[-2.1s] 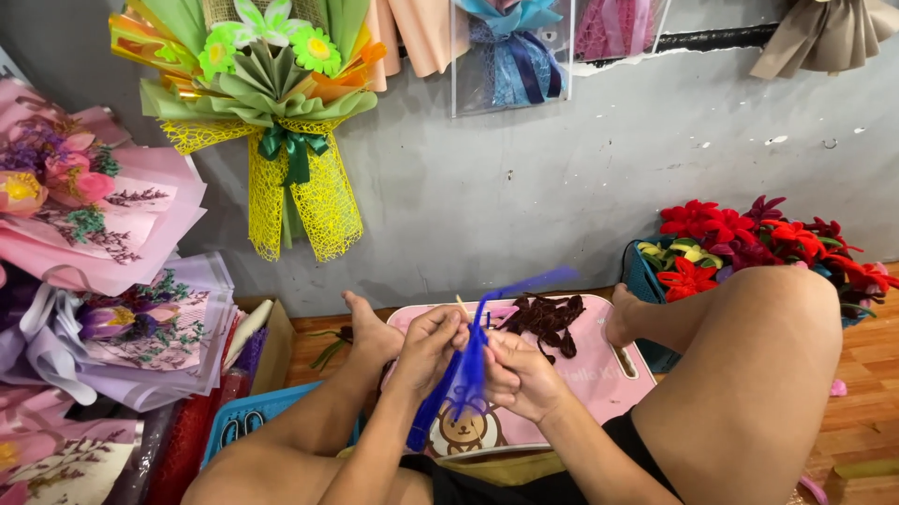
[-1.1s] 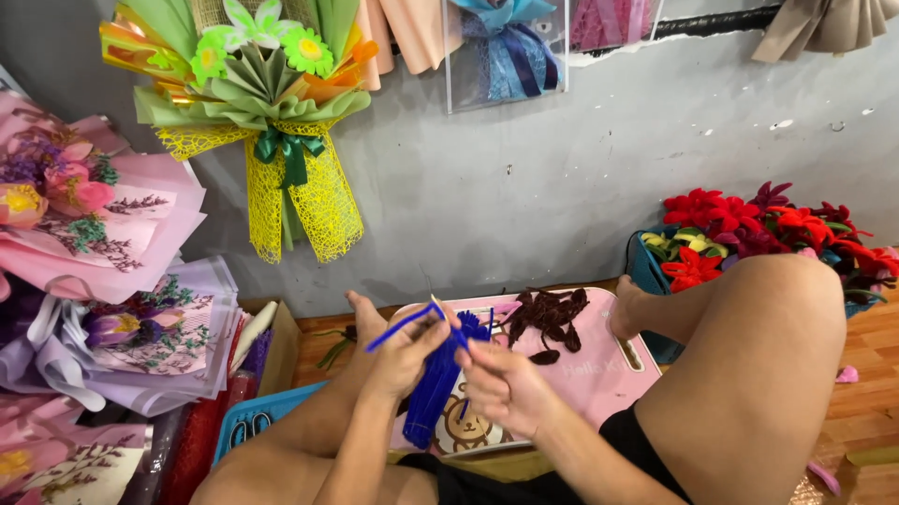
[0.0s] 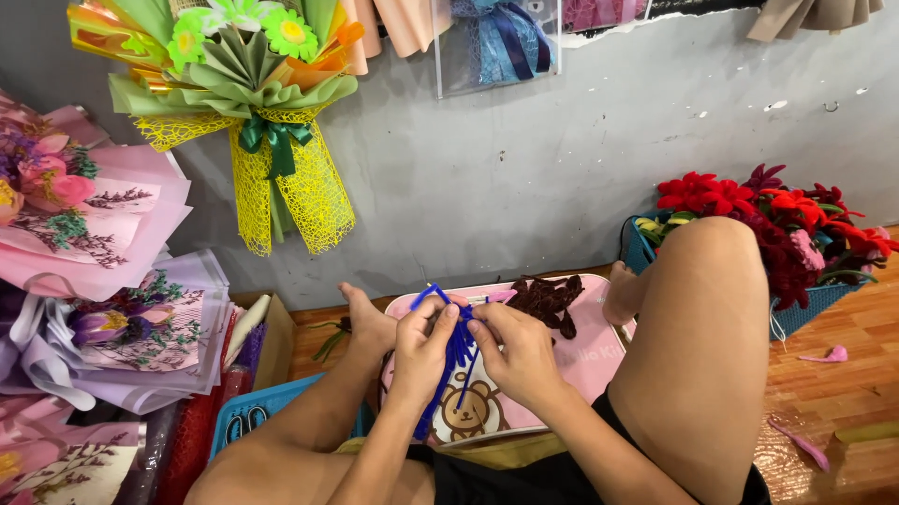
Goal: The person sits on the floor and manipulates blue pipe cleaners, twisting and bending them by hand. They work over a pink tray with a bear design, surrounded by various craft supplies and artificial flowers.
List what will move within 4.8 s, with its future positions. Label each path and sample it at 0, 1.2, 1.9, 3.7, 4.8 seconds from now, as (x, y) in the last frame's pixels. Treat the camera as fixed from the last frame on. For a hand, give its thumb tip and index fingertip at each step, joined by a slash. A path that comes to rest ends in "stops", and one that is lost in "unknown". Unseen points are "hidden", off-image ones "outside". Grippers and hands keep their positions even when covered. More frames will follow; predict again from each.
blue pipe cleaner bunch on a wooden stick: (459, 330) (492, 354) (472, 327) (507, 346) (499, 330)
left hand: (456, 303)/(468, 302) (500, 342)/(501, 296) (465, 311)/(460, 306) (487, 321)/(486, 331) (482, 316)/(482, 328)
right hand: (471, 322)/(468, 321) (490, 314)/(487, 319) (496, 308)/(493, 301) (493, 327)/(496, 338) (493, 316)/(491, 320)

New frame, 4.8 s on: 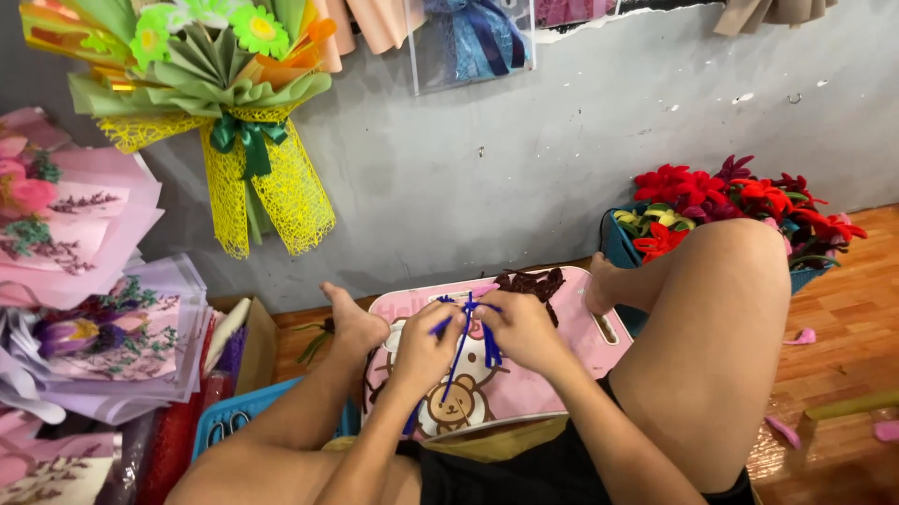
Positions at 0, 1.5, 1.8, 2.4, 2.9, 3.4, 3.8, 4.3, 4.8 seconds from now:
blue pipe cleaner bunch on a wooden stick: (482, 328) (471, 329) (490, 386) (485, 372) (452, 335) (528, 426) (455, 345) (474, 330) (449, 320)
left hand: (464, 314)/(464, 327) (455, 316)/(457, 337) (352, 273)/(372, 307) (448, 347)/(435, 361) (433, 299)/(448, 313) (318, 283)/(347, 308) (420, 306)/(434, 324) (366, 291)/(388, 315) (358, 282)/(382, 307)
right hand: (475, 315)/(473, 318) (470, 304)/(465, 319) (470, 360)/(480, 368) (468, 348)/(485, 358) (463, 307)/(451, 322) (495, 410)/(500, 426) (457, 313)/(449, 333) (464, 311)/(480, 325) (454, 317)/(452, 310)

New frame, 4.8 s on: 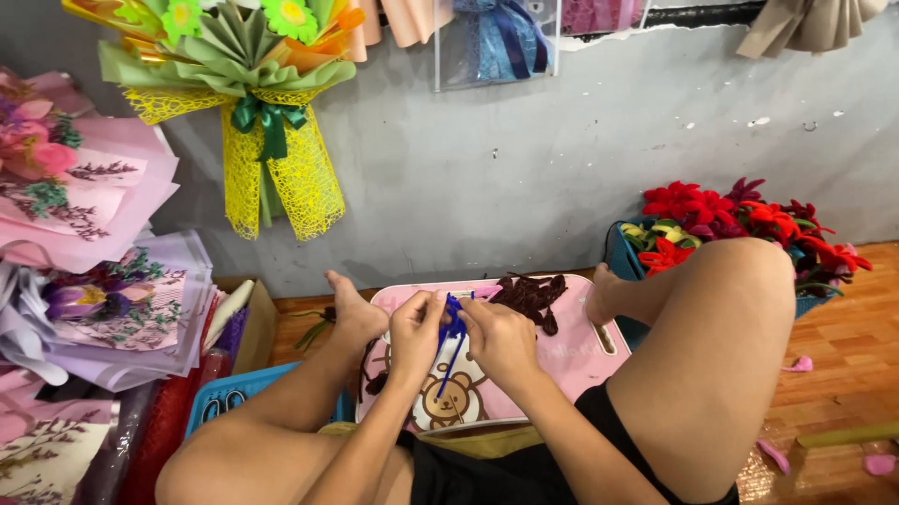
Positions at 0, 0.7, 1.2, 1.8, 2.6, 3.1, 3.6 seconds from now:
blue pipe cleaner bunch on a wooden stick: (454, 314) (455, 293) (460, 298) (463, 312) (470, 348) (455, 312) (442, 289)
left hand: (367, 269)/(387, 296) (422, 287)/(434, 285) (432, 293)/(434, 300) (459, 312)/(455, 325) (470, 333)/(473, 324) (439, 299)/(441, 293) (425, 288)/(429, 285)
right hand: (460, 311)/(457, 305) (457, 315)/(455, 319) (468, 317)/(469, 323) (470, 328)/(474, 341) (472, 331)/(470, 333) (477, 310)/(473, 311) (478, 301)/(479, 299)

